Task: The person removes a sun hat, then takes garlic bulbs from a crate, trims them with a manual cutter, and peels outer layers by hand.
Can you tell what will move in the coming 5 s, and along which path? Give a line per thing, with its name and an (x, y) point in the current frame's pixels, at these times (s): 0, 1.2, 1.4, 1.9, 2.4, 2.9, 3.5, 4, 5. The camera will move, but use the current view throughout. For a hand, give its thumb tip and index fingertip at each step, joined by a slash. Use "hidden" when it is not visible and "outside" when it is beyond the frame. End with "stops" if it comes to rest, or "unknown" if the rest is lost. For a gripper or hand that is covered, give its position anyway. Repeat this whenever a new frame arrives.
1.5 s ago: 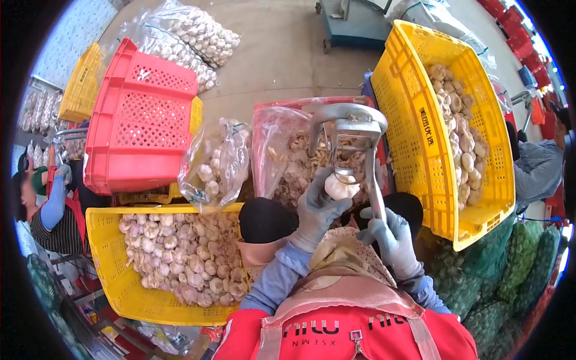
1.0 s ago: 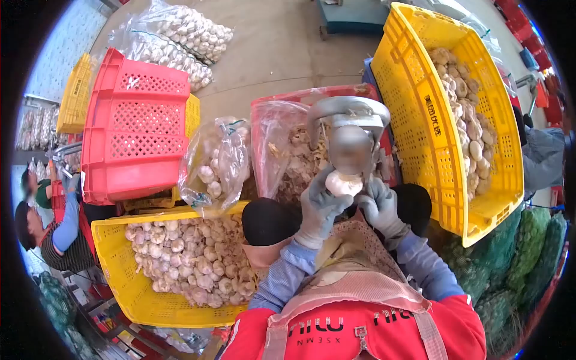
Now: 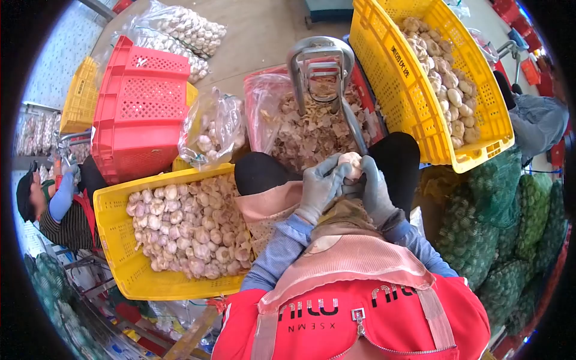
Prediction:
white garlic bulb: (350, 166) (203, 117) hidden hidden hidden hidden hidden hidden hidden
white garlic bulb: hidden hidden hidden hidden hidden (236, 188) (311, 135) (325, 117) (336, 154)
left hand: (347, 167)/(345, 161) (209, 121)/(194, 111) (169, 167)/(165, 162) (226, 220)/(210, 212) (237, 217)/(231, 210) (246, 198)/(231, 176) (318, 149)/(304, 121) (337, 129)/(323, 108) (339, 166)/(337, 152)
right hand: (365, 157)/(347, 166) (329, 165)/(325, 167) (331, 162)/(326, 165) (326, 168)/(322, 170) (339, 159)/(333, 151) (308, 184)/(299, 167) (345, 129)/(363, 95) (358, 141)/(352, 145) (341, 150)/(332, 152)

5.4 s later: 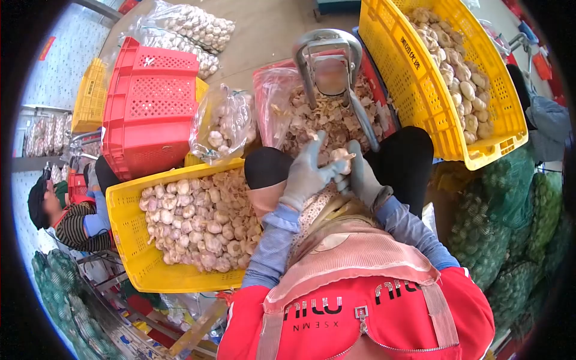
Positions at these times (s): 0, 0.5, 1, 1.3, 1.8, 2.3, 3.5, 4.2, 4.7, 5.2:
white garlic bulb: (340, 161) (346, 178) (342, 175) (344, 175) (345, 179) (345, 168) (346, 173) (348, 171) (439, 61) hidden
left hand: (336, 159)/(322, 136) (334, 162)/(339, 160) (327, 161)/(341, 160) (341, 181)/(343, 165) (347, 185)/(340, 163) (341, 179)/(336, 164) (335, 173)/(342, 176) (338, 173)/(343, 163) (211, 191)/(210, 183) (217, 210)/(204, 197)
right hand: (356, 142)/(340, 167) (354, 155)/(347, 186) (354, 154)/(344, 181) (350, 160)/(343, 179) (353, 161)/(351, 175) (352, 178)/(346, 165) (355, 175)/(342, 170) (364, 160)/(346, 168) (453, 101)/(410, 81) (324, 169)/(316, 165)

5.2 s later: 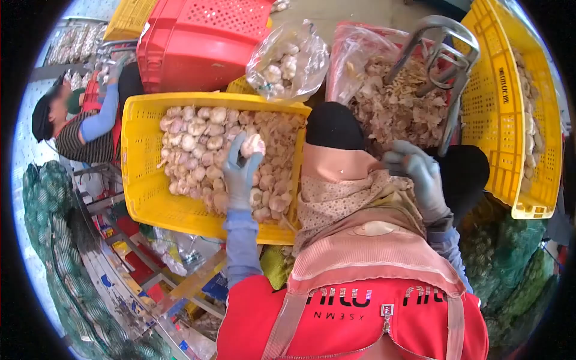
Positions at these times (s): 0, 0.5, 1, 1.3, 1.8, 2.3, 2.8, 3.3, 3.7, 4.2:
white garlic bulb: (253, 146) (398, 137) (412, 116) (427, 99) (431, 158) (438, 172) (425, 158) (409, 159) (406, 152) (431, 103)
metal garlic cutter lever: (452, 121) (452, 121) (459, 134) (456, 117) (441, 122) (441, 122) (441, 122) (441, 122) (452, 118) (460, 120)
left hand: (259, 153)/(246, 134) (401, 147)/(398, 124) (420, 128)/(411, 100) (434, 111)/(424, 85) (428, 178)/(439, 142) (438, 170)/(433, 160) (417, 164)/(413, 150) (410, 181)/(408, 138) (405, 167)/(405, 129) (434, 115)/(431, 94)
right hand: (410, 157)/(394, 147) (408, 147)/(412, 140) (469, 131)/(448, 126) (453, 136)/(441, 128) (443, 150)/(429, 153) (447, 160)/(424, 172) (434, 153)/(431, 152) (416, 160)/(412, 156) (444, 158)/(461, 143) (461, 149)/(448, 151)

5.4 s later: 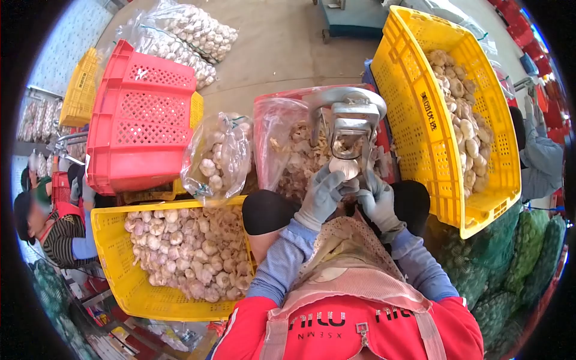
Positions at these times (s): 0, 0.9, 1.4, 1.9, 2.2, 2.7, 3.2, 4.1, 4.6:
white garlic bulb: hidden (201, 228) (201, 235) (330, 185) (338, 164) (344, 223) (345, 231) (355, 221) (336, 191)
metal garlic cutter lever: (367, 166) (381, 158) (381, 154) (385, 192) (372, 171) (368, 173) (368, 173) (368, 173) (372, 178)
left hand: (337, 174)/(349, 164) (204, 236)/(194, 228) (206, 242)/(198, 229) (337, 202)/(323, 168) (346, 176)/(336, 154) (349, 239)/(347, 209) (344, 243)/(349, 224) (348, 232)/(335, 203) (337, 205)/(327, 172)
right hand: (362, 188)/(360, 179) (361, 183)/(359, 176) (362, 181)/(360, 176) (395, 226)/(374, 220) (363, 198)/(365, 189) (359, 213)/(356, 210) (358, 227)/(341, 224) (353, 232)/(357, 210) (368, 210)/(365, 209)

